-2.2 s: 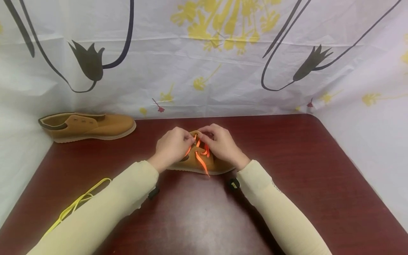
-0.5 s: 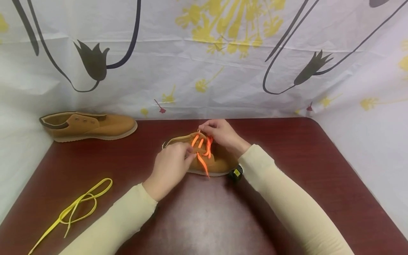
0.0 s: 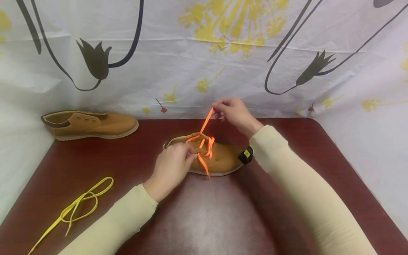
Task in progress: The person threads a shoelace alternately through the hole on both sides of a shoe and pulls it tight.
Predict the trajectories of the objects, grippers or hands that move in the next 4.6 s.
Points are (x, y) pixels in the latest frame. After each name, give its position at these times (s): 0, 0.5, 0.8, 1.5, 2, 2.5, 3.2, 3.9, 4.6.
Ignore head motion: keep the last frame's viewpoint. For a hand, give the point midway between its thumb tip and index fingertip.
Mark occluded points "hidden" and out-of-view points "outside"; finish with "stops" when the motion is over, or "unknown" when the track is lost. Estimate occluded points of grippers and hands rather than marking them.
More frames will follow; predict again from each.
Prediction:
tan leather shoe: (204, 156) (204, 156) (205, 156) (204, 156) (205, 156) (205, 156) (208, 153) (218, 141) (228, 132)
orange shoelace: (205, 142) (206, 138) (206, 138) (206, 145) (208, 146) (209, 146) (211, 143) (220, 133) (230, 123)
left hand: (199, 156) (199, 156) (199, 155) (196, 157) (192, 160) (192, 161) (194, 158) (206, 146) (217, 134)
right hand: (216, 107) (231, 80) (228, 80) (228, 118) (227, 163) (229, 171) (229, 166) (238, 153) (247, 142)

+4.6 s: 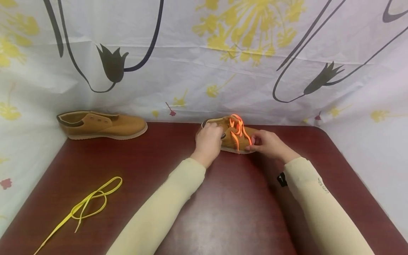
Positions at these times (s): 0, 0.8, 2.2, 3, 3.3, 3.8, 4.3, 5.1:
tan leather shoe: (102, 126) (102, 126) (104, 126) (116, 133) (122, 135) (132, 141) (145, 151) (172, 166)
left hand: (225, 138) (219, 133) (87, 130) (104, 136) (111, 140) (119, 145) (133, 155) (153, 166)
right hand: (254, 148) (261, 144) (161, 148) (155, 140) (156, 139) (165, 148) (177, 156) (206, 169)

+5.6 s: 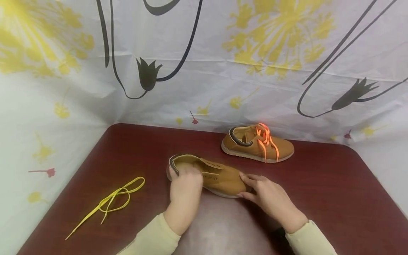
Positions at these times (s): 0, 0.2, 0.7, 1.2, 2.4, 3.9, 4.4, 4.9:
tan leather shoe: (210, 177) (218, 179) (228, 182) (230, 182) (231, 176) stops
yellow shoelace: (113, 200) (113, 200) (113, 200) (113, 200) (119, 199) (228, 208) (245, 223) (246, 223)
left hand: (195, 174) (206, 179) (218, 183) (216, 186) (113, 208) (225, 193) (240, 207) (240, 209)
right hand: (243, 184) (252, 186) (264, 188) (265, 187) (265, 188) (233, 197) (225, 193) (228, 182)

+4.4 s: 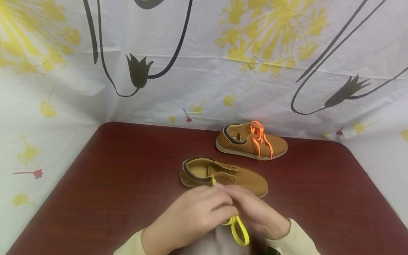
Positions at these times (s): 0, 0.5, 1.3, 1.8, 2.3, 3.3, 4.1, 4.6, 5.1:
yellow shoelace: (237, 226) (237, 225) (230, 213) (229, 211) (228, 211) (228, 212) (229, 211) (229, 207) (233, 196)
left hand: (233, 208) (232, 209) (229, 194) (233, 178) (232, 181) (232, 180) (237, 175) (237, 159) (238, 124)
right hand: (217, 193) (221, 181) (237, 170) (247, 177) (237, 189) (232, 189) (243, 181) (240, 184) (240, 185)

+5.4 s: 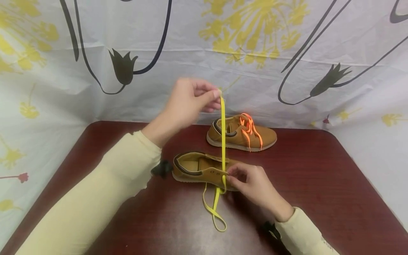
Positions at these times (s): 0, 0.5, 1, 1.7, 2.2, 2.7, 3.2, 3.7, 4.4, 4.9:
yellow shoelace: (222, 178) (224, 165) (225, 173) (225, 175) (226, 175) (226, 178) (224, 183) (224, 191) stops
left hand: (225, 94) (227, 67) (247, 96) (227, 139) (225, 165) (226, 157) (226, 151) (225, 148) (225, 149) (225, 152)
right hand: (230, 178) (231, 167) (239, 109) (249, 116) (254, 124) (245, 130) (231, 145) (228, 157) stops

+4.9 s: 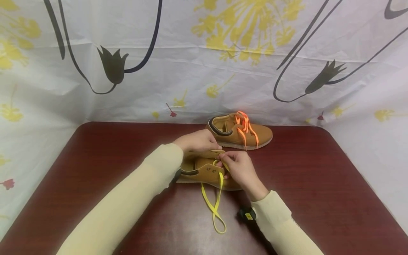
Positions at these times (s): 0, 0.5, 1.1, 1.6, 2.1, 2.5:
yellow shoelace: (219, 191) (219, 190) (220, 184) (221, 178) (220, 170) hidden
left hand: (220, 152) (224, 151) (226, 137) (225, 111) (223, 82) unknown

